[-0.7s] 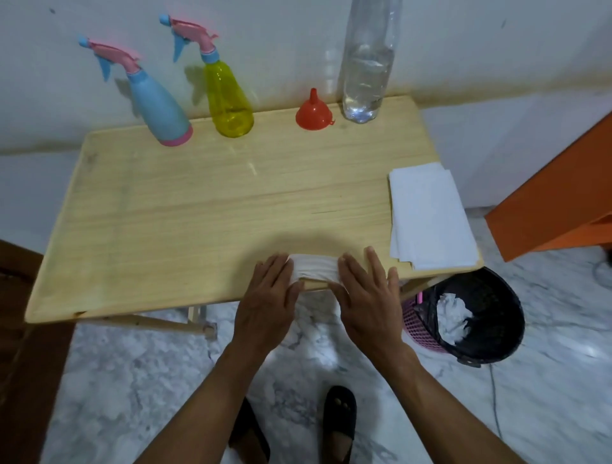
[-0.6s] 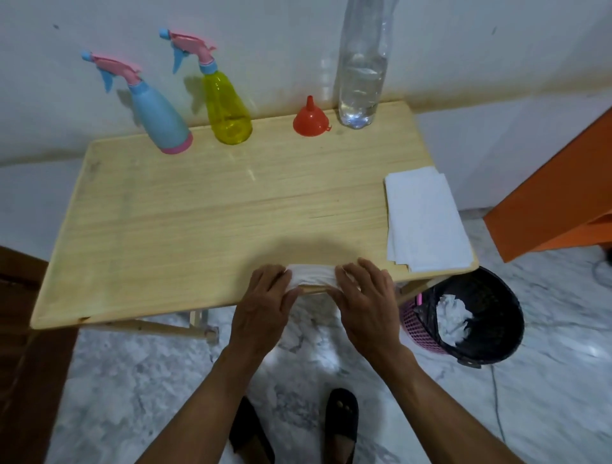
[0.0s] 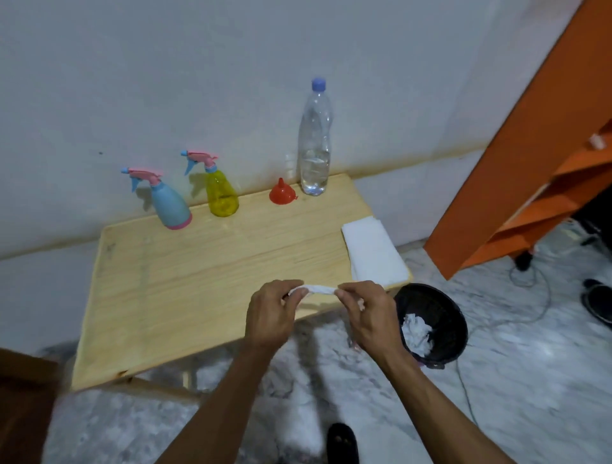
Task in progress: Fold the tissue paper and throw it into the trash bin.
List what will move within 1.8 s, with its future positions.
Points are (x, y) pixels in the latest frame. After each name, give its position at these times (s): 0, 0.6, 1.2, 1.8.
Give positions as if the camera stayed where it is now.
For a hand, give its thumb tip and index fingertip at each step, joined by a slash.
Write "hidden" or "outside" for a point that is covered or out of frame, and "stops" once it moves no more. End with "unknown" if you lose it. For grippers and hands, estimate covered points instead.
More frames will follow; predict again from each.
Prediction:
folded white tissue paper: (315, 289) (474, 335) (503, 290) (484, 284)
left hand: (304, 287)/(304, 284) (460, 319)/(458, 321) (487, 282)/(485, 282) (472, 279)/(469, 281)
right hand: (339, 291)/(339, 291) (502, 343)/(497, 351) (518, 296)/(525, 303) (498, 289)/(501, 292)

